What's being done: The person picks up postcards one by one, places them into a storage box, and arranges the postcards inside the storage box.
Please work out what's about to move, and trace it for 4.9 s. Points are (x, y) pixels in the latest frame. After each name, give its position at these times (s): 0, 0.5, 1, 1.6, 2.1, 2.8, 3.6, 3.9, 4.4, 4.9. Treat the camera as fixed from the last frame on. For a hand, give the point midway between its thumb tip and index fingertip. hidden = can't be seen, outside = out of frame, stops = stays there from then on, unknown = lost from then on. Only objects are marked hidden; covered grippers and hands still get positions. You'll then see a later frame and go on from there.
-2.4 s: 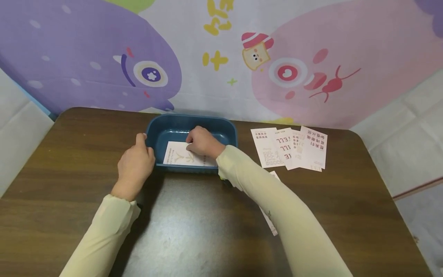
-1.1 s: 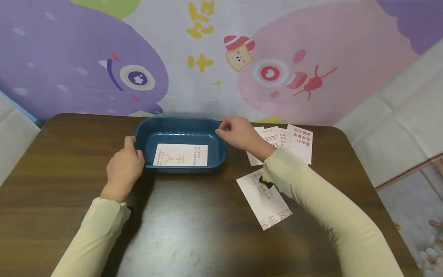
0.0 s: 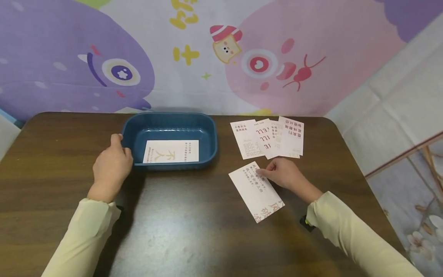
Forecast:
white postcard with horizontal red text and large edge characters: (256, 192) (257, 191) (259, 191) (262, 184) (266, 175) (266, 157) (259, 145) (254, 142) (246, 139) (232, 135)
right hand: (259, 172) (258, 180) (258, 179) (262, 165) (261, 155) (256, 139) (248, 128) (244, 126) (235, 122) (222, 118)

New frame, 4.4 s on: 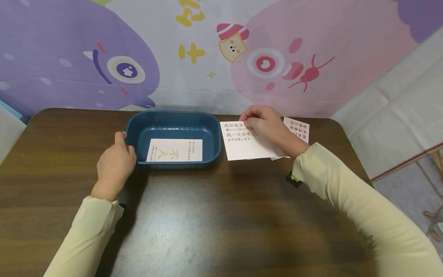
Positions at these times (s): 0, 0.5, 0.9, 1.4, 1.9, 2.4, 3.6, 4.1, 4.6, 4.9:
white postcard with horizontal red text and large edge characters: (252, 140) (238, 135) (229, 133) (223, 131) (217, 130) (209, 128) (193, 129) (186, 132) (179, 134) (177, 137)
right hand: (240, 122) (227, 117) (218, 115) (212, 113) (206, 112) (199, 111) (185, 113) (177, 116) (171, 118) (170, 120)

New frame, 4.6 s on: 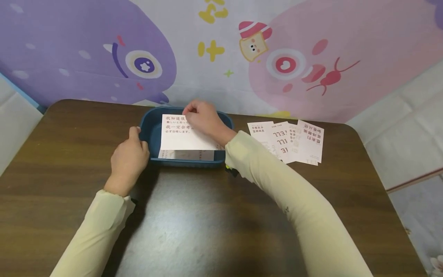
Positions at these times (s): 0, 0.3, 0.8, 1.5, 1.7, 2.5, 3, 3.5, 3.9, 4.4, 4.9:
white postcard with horizontal red text and large edge characters: (192, 132) (191, 135) (190, 137) (189, 139) (188, 139) (187, 142) (188, 144) (187, 146) stops
right hand: (186, 115) (184, 117) (183, 119) (182, 121) (182, 122) (182, 125) (183, 128) (182, 132) (183, 136) stops

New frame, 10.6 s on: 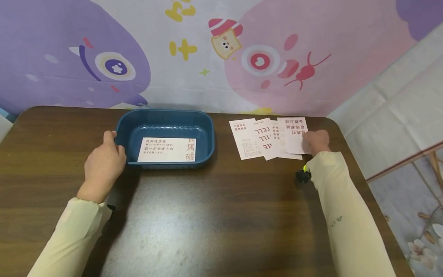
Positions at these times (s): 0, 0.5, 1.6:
white postcard with three bold red text lines: (294, 135) (293, 136) (271, 132)
right hand: (304, 135) (302, 130) (268, 117)

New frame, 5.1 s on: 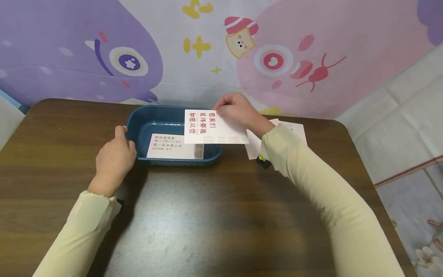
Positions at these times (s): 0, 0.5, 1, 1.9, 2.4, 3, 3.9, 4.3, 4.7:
white postcard with three bold red text lines: (216, 127) (206, 126) (195, 127) (183, 129) (180, 134) (177, 141) (174, 148) stops
right hand: (214, 112) (206, 111) (197, 112) (187, 114) (182, 118) (179, 125) (176, 136) stops

